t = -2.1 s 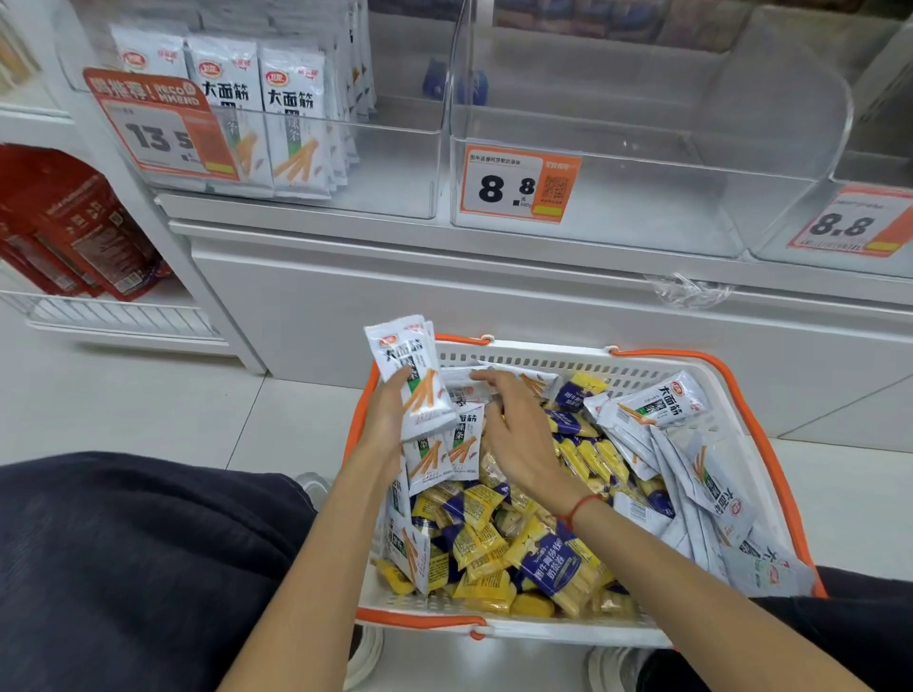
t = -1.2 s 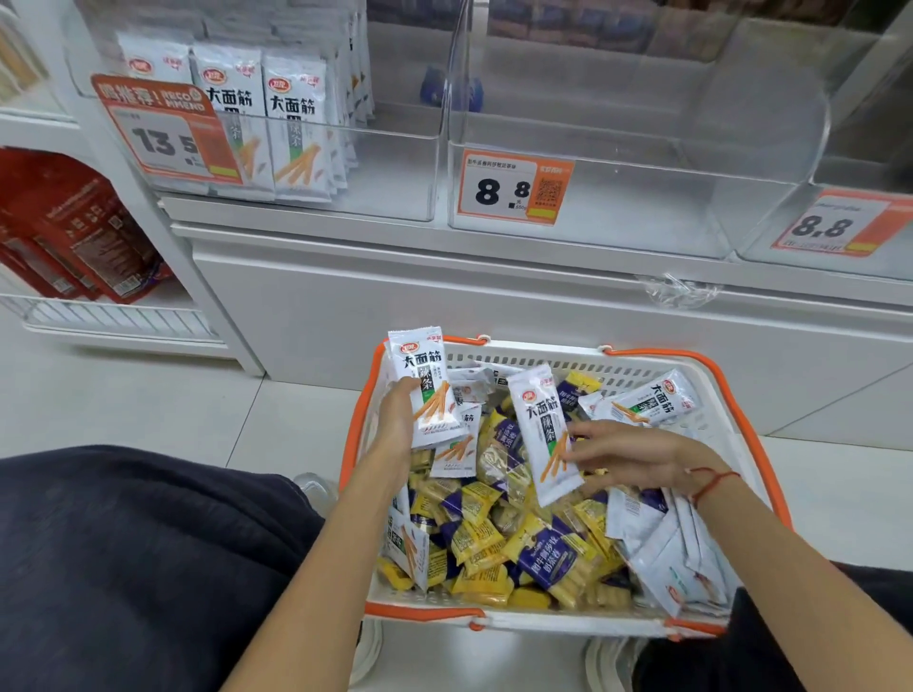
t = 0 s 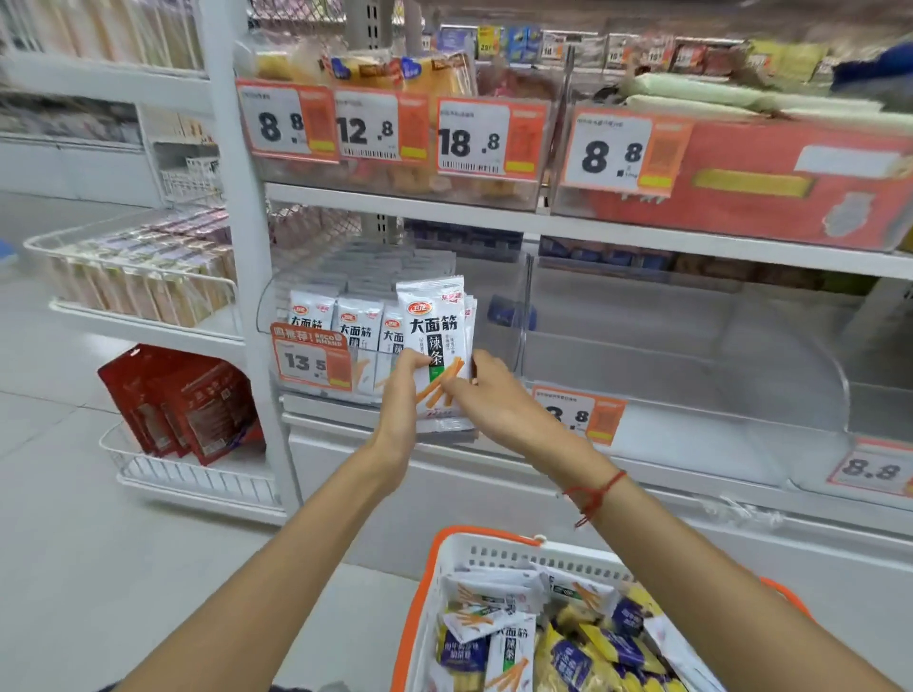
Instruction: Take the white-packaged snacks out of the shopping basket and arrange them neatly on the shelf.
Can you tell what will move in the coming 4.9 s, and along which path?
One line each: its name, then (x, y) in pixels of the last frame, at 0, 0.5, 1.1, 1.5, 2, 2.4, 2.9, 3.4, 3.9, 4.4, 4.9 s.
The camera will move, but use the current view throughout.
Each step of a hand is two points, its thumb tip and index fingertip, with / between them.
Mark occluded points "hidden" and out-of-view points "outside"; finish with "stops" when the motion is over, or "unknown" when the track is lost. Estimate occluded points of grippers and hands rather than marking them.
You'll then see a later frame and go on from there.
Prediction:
first stack of white snack packets: (435, 351) (405, 303) (397, 344) (399, 358) (394, 352) (396, 356) (393, 354) stops
white snack packet: hidden hidden hidden hidden hidden hidden hidden (515, 667) (515, 667) (512, 666) (609, 627)
left hand: (430, 358)/(453, 369) (391, 312)/(392, 283) (386, 315)/(377, 272) (388, 303)/(386, 297) (383, 291)/(379, 276) (397, 302)/(394, 305) (374, 300)/(387, 290) (464, 483)/(473, 475) (446, 683)/(471, 649) (461, 681)/(463, 668) (532, 619)/(525, 606)
right hand: (440, 368)/(443, 366) (405, 319)/(414, 288) (390, 329)/(407, 331) (393, 349)/(418, 345) (394, 352)/(414, 327) (405, 337)/(407, 331) (417, 322)/(418, 308) (520, 513)/(503, 512) outside (507, 673)/outside (613, 640)/(601, 647)

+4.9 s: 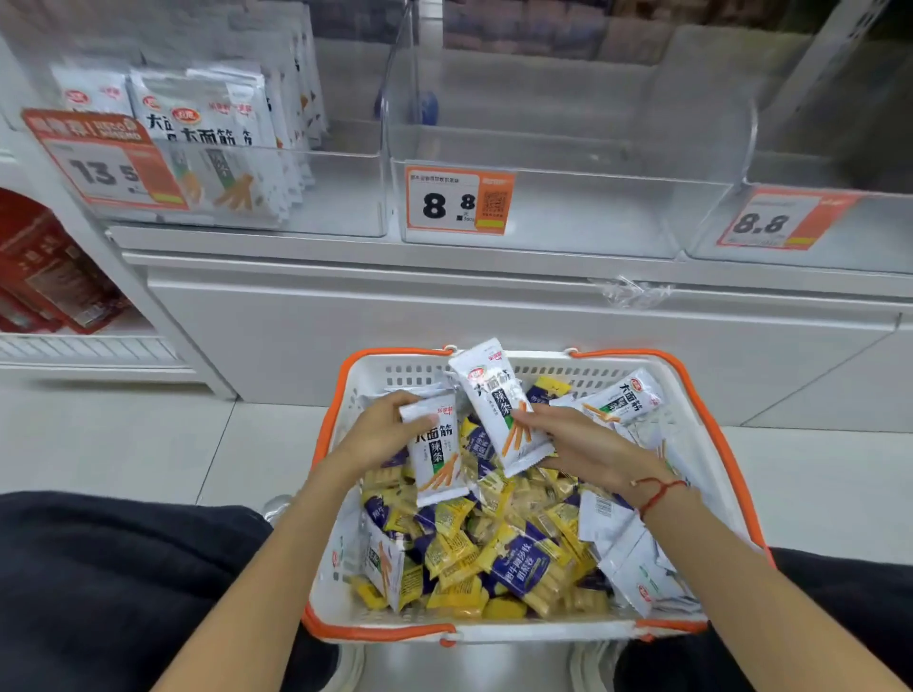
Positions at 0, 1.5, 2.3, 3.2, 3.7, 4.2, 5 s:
second stack of white snack packets: (437, 449) (482, 421) (472, 416) (465, 440) (442, 412) (476, 398) (454, 430)
white snack packet: hidden hidden hidden (571, 458) (470, 435) (473, 469) (497, 397)
left hand: (436, 413)/(432, 405) (485, 420)/(497, 420) (453, 391)/(494, 403) (460, 428)/(473, 440) (439, 408)/(478, 416) (469, 419)/(493, 445) (444, 420)/(473, 424)
right hand: (508, 416)/(498, 423) (587, 494)/(594, 482) (509, 455)/(474, 447) (580, 468)/(578, 448) (505, 446)/(472, 435) (495, 444)/(472, 394) (509, 428)/(505, 414)

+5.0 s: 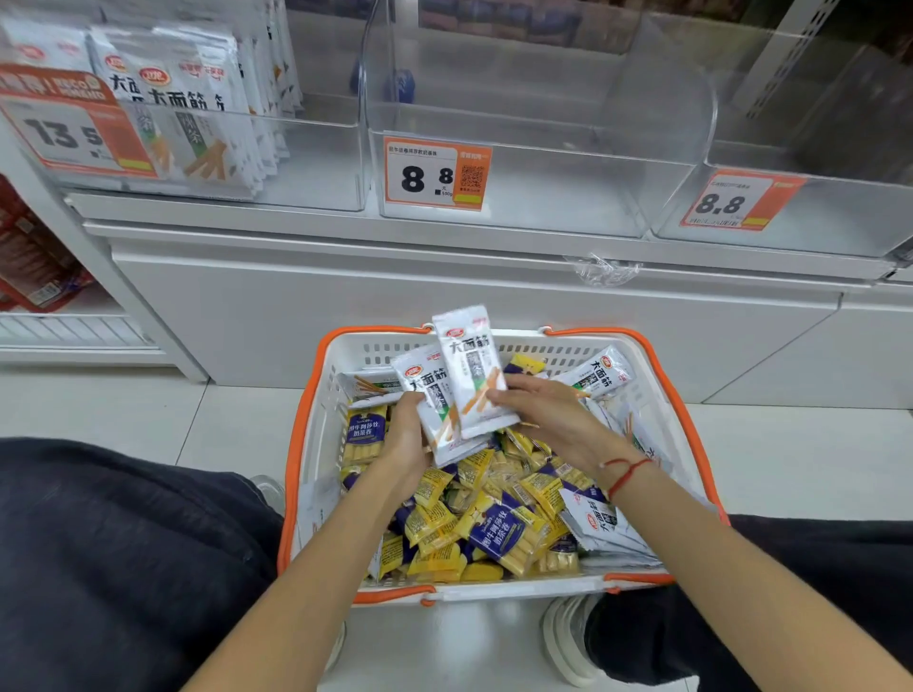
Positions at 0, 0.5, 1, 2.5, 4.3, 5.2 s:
second stack of white snack packets: (432, 404) (433, 371) (313, 153) (316, 48) (311, 42) (311, 51)
left hand: (423, 394)/(451, 398) (430, 356)/(448, 355) (291, 128)/(324, 159) (294, 1)/outside (279, 11)/(294, 19) (370, 236)/(384, 232)
right hand: (486, 399)/(482, 386) (443, 388)/(462, 361) (309, 163)/(297, 165) (316, 60)/(334, 37) (319, 126)/(312, 88) (429, 337)/(416, 344)

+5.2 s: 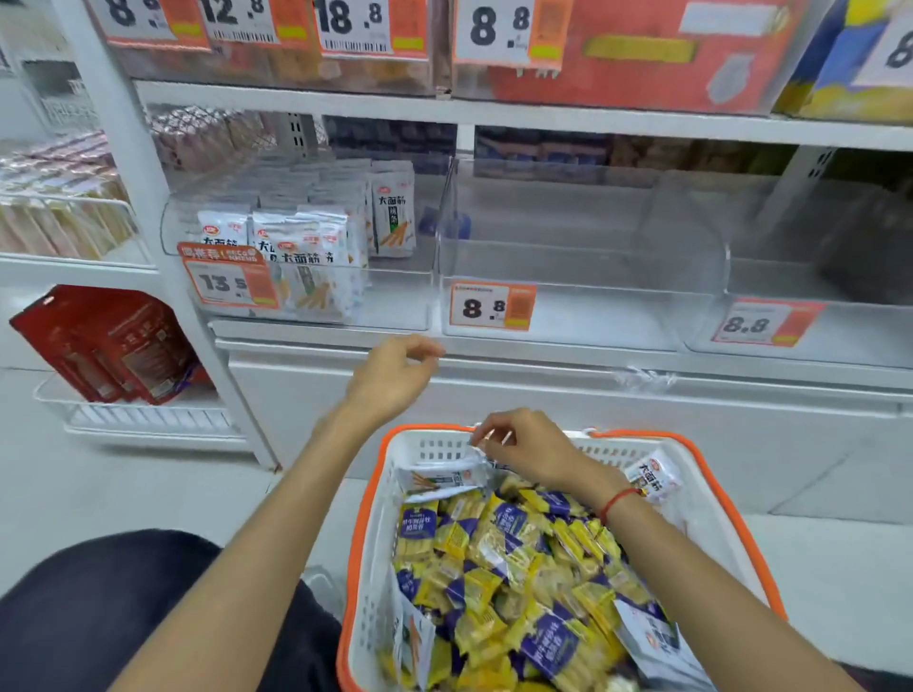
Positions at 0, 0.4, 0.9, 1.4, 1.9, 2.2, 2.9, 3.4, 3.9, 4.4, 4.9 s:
third stack of white snack packets: (411, 635) (411, 635) (406, 641) (420, 521) (469, 479) (473, 494) (508, 511) (530, 532) (517, 516) (534, 514) (467, 500)
white snack packet: hidden hidden hidden (475, 550) (541, 485) (540, 474) hidden hidden hidden hidden hidden
white snack packet: hidden hidden hidden hidden hidden hidden (662, 638) (653, 635) (577, 501) (567, 491) (548, 513)
left hand: (436, 357)/(448, 354) (416, 562)/(419, 571) (395, 585)/(400, 570) (409, 511)/(417, 510) (463, 489)/(452, 477) (462, 490)/(463, 495) (494, 503)/(507, 506) (519, 515)/(533, 524) (510, 494)/(508, 497) (518, 502)/(542, 510) (454, 488)/(478, 493)
right hand: (482, 442)/(471, 447) (529, 590)/(520, 596) (426, 615)/(452, 647) (506, 533)/(519, 545) (573, 506)/(563, 502) (549, 511)/(554, 477) (559, 505)/(558, 512) (664, 651)/(639, 603) (585, 488)/(566, 485) (565, 515)/(554, 506) (550, 525)/(547, 517)

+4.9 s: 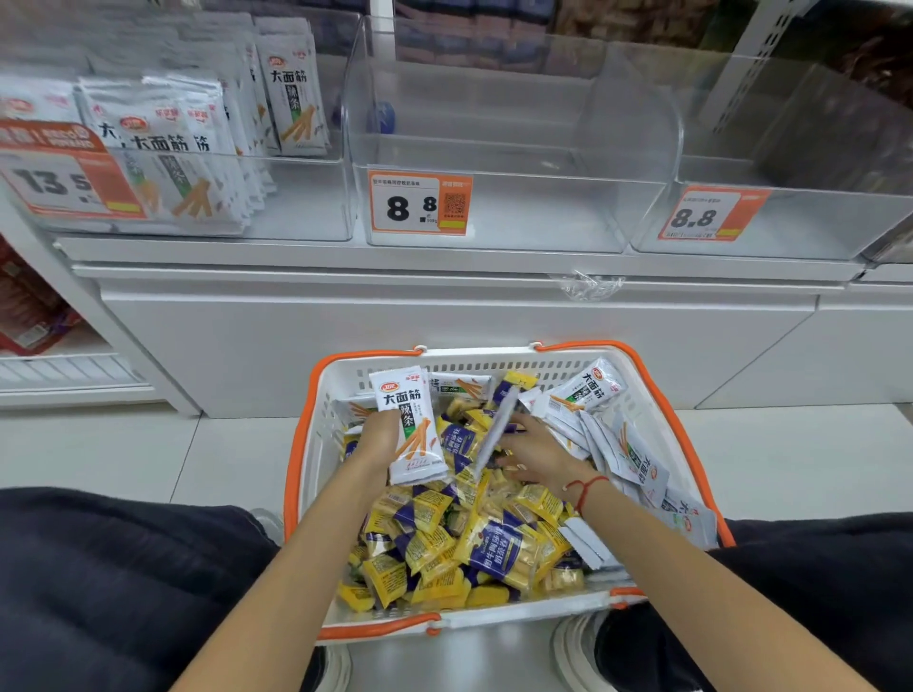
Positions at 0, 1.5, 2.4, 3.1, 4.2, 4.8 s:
third stack of white snack packets: (408, 425) (486, 446) (461, 435) (453, 428) (309, 231) (257, 82)
white snack packet: hidden hidden (559, 462) (490, 397) hidden hidden
left hand: (396, 415)/(421, 416) (472, 438)/(489, 441) (458, 430)/(467, 429) (444, 422)/(466, 425) (292, 200)/(323, 231) (169, 17)/(210, 76)
right hand: (498, 440)/(495, 433) (565, 460)/(571, 476) (572, 418)/(554, 426) (494, 429)/(505, 415) (298, 252)/(342, 242) (223, 93)/(258, 95)

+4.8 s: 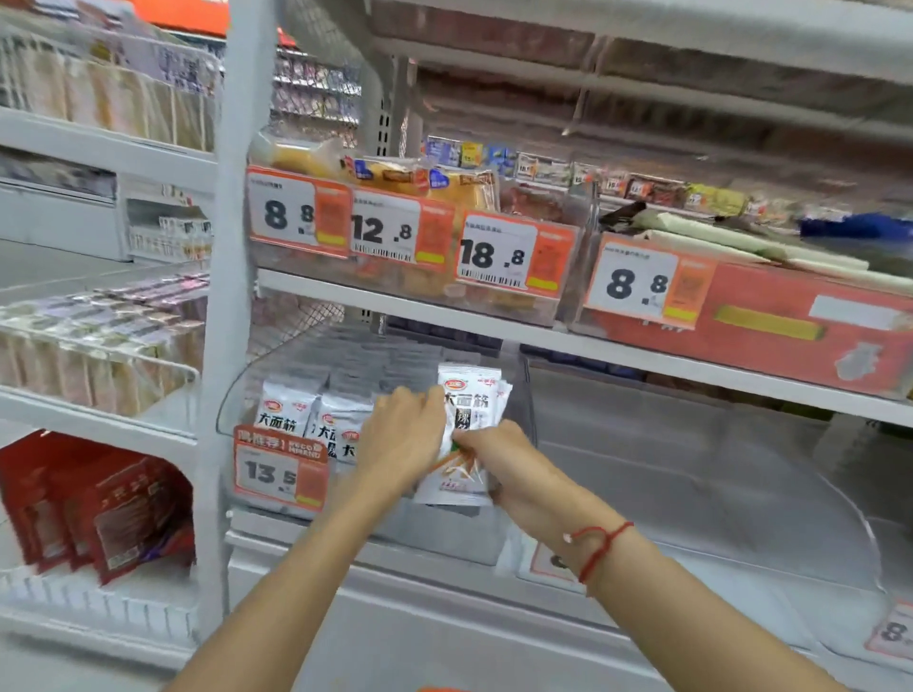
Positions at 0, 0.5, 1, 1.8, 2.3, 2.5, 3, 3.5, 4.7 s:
third stack of white snack packets: (466, 431) (455, 404) (459, 403) (457, 406) (458, 403) (457, 405) (462, 412) stops
left hand: (421, 385)/(429, 418) (435, 376)/(438, 350) (446, 391)/(463, 354) (453, 389)/(457, 355) (443, 376)/(458, 387) (444, 380)/(447, 372) (450, 394)/(471, 385) (563, 685)/(579, 684) outside
right hand: (441, 439)/(453, 427) (451, 408)/(479, 395) (454, 419)/(483, 399) (450, 435)/(454, 421) (441, 442)/(447, 424) (443, 455)/(442, 439) (472, 457)/(465, 452) outside outside

